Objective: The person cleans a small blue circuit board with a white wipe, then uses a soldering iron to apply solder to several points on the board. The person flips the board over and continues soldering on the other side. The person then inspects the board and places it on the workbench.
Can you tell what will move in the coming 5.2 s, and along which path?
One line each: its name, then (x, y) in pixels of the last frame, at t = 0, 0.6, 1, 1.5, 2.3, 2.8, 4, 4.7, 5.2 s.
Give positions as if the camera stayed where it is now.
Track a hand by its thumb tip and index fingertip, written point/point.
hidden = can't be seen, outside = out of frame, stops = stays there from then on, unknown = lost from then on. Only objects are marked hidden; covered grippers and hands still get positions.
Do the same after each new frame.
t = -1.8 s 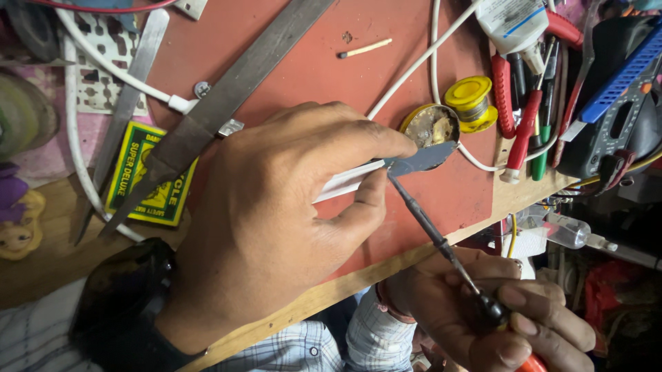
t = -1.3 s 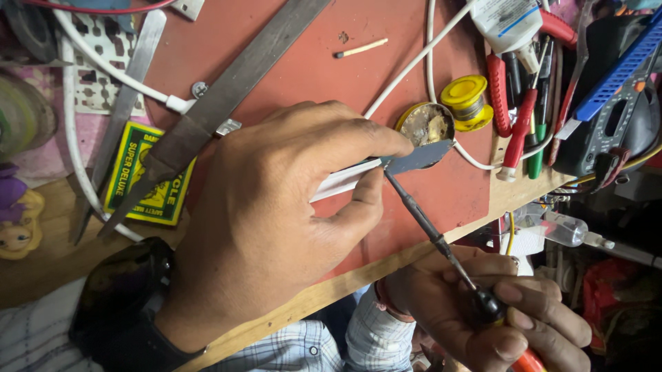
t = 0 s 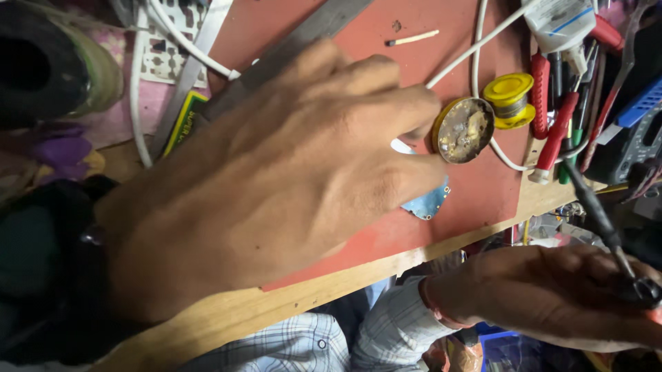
soldering iron with orange-yellow handle: (641, 291) (621, 262) (611, 264) (609, 259) (603, 263) (607, 264) (596, 260) (601, 252) (600, 246)
small blue circuit board with display: (426, 202) (421, 178) (422, 179) (423, 181) (423, 180) (424, 180) (429, 182) stops
left hand: (405, 197)/(420, 175) (366, 231)/(349, 209) (356, 220)/(324, 209) (339, 213)/(311, 209) (353, 218)/(318, 210) (361, 216)/(311, 212) (376, 217)/(351, 195) (393, 211)/(344, 196) (377, 213)/(359, 192)
right hand: (658, 342)/(611, 276) (611, 245)/(611, 248) (648, 302)/(645, 259) (647, 290)/(619, 242) (652, 285)/(609, 233) (652, 297)/(627, 238) (593, 236)/(657, 266) (617, 239)/(631, 234) outside/(614, 232)

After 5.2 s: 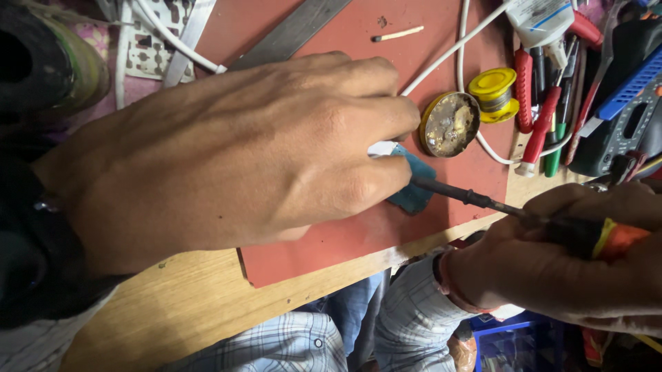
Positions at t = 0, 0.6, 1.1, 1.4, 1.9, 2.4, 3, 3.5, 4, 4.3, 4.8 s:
soldering iron with orange-yellow handle: (585, 236) (581, 245) (585, 247) (583, 248) (586, 253) (589, 256) (595, 264) (586, 244) (587, 269) (580, 256) (576, 249)
left hand: (362, 202)/(345, 182) (378, 199)/(337, 193) (373, 204)/(351, 190) (381, 197)/(382, 175) (387, 205)/(407, 155) (385, 216)/(383, 191) (381, 208)/(393, 180) (374, 212)/(347, 202) (377, 220)/(341, 201) (378, 205)/(424, 144) (379, 203)/(447, 133)
right hand: (645, 247)/(598, 221) (598, 221)/(568, 218) (590, 216)/(572, 219) (584, 223)/(567, 226) (574, 229)/(568, 218) (604, 236)/(605, 242) (605, 234)/(638, 242) (620, 230)/(608, 222) (631, 245)/(658, 253) (605, 241)/(638, 258) (591, 243)/(636, 266)

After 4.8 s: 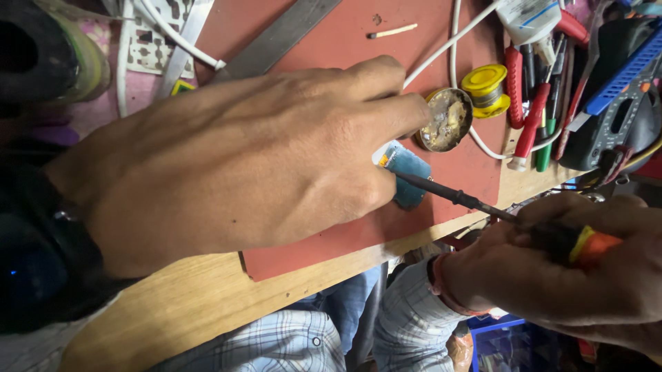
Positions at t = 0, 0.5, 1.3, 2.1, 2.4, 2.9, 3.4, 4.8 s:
soldering iron with orange-yellow handle: (567, 241) (566, 239) (579, 249) (600, 260) (621, 279) (592, 329) (549, 296) (541, 295)
small blue circuit board with display: (408, 169) (407, 169) (407, 171) (408, 171) (416, 177) (408, 189) (411, 198) (411, 199)
left hand: (375, 194)/(440, 124) (370, 191)/(435, 134) (380, 198)/(387, 180) (378, 189)/(413, 143) (366, 201)/(370, 186) (391, 168)/(450, 125) (395, 165)/(472, 124) (405, 173)/(468, 131)
right hand: (582, 235)/(624, 255) (581, 210)/(631, 258) (621, 232)/(657, 235) (575, 242)/(657, 278) (591, 243)/outside (593, 291)/outside (560, 266)/(614, 347) (627, 336)/(584, 284)

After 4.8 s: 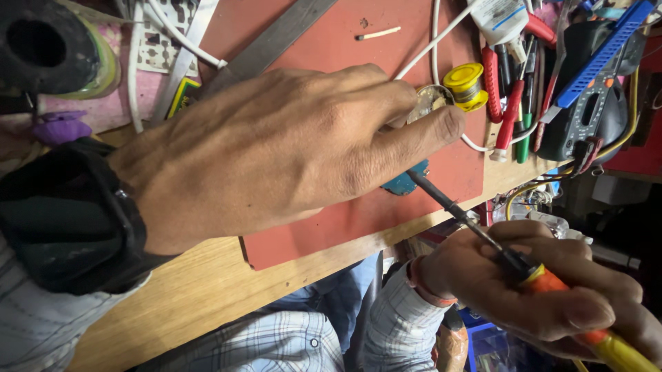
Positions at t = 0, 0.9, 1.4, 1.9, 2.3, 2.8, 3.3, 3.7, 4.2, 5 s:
soldering iron with orange-yellow handle: (525, 271) (525, 283) (522, 274) (524, 276) (520, 276) (522, 275) (527, 294) (521, 301) (523, 301) outside
small blue circuit board with display: (402, 181) (403, 182) (402, 183) (403, 184) (402, 184) (405, 184) (408, 182) (409, 182) (409, 184) (442, 331)
left hand: (396, 157)/(451, 116) (380, 158)/(450, 112) (376, 155)/(449, 111) (379, 156)/(447, 112) (380, 160)/(448, 114) (381, 161)/(448, 114) (381, 161)/(450, 113) (377, 158)/(444, 113) (373, 160)/(438, 116) (394, 347)/(460, 289)
right hand: (602, 299)/(564, 259) (597, 320)/(557, 270) (549, 290)/(588, 293) (594, 317)/(581, 280) (556, 294)/(628, 303) (550, 296)/(605, 310) (569, 268)/(605, 333) (551, 267)/(589, 340) (538, 271)/(610, 351) unknown

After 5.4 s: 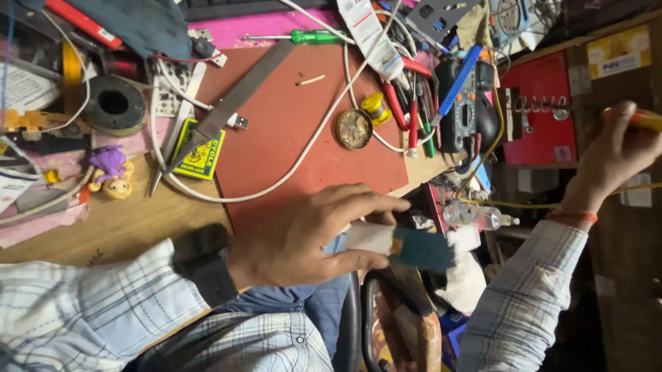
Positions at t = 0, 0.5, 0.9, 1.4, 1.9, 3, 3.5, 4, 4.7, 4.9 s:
soldering iron with orange-yellow handle: (643, 120) (605, 114) stops
small blue circuit board with display: (405, 246) (435, 166) (403, 127) (439, 160) (443, 174) (428, 189) (426, 190) (418, 187) stops
left hand: (381, 273)/(404, 209) (441, 196)/(442, 154) (416, 161)/(405, 96) (418, 184)/(422, 143) (415, 177)/(421, 160) (412, 185)/(415, 168) (410, 182)/(412, 169) (408, 176)/(412, 163) stops
right hand: (634, 99)/(632, 101) (506, 155)/(513, 147) (420, 155)/(432, 131) (463, 169)/(480, 157) (464, 184)/(479, 165) (415, 212)/(453, 183) (409, 210)/(447, 185) (404, 209)/(437, 185) (401, 211)/(435, 192) (399, 211)/(437, 189)

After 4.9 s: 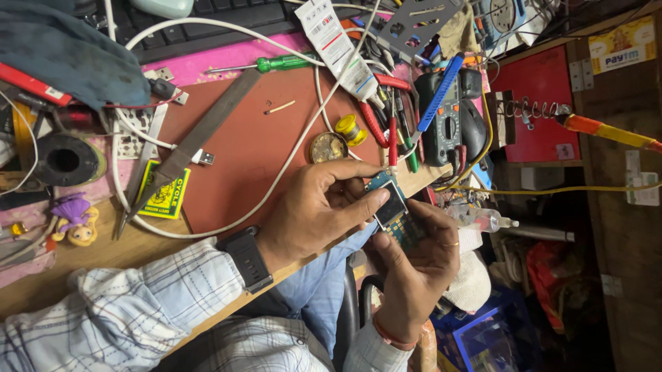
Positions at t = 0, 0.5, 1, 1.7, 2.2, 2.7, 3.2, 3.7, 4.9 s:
small blue circuit board with display: (393, 208) (400, 210) (402, 211) (388, 225) (384, 235) (395, 229) (388, 218) (384, 214) (388, 211)
left hand: (383, 199)/(388, 185) (387, 218)/(394, 182) (386, 224)/(393, 184) (385, 226)/(392, 204) (386, 230)/(396, 205) (388, 233)/(389, 222) (383, 232)/(383, 216) (381, 225)/(382, 214) (363, 184)/(376, 211)
right hand: (378, 232)/(417, 208) (384, 227)/(421, 209) (383, 228)/(424, 211) (404, 232)/(421, 220) (403, 234)/(417, 214) (418, 238)/(435, 222) (412, 233)/(430, 216) (409, 225)/(432, 202) (411, 226)/(427, 206)

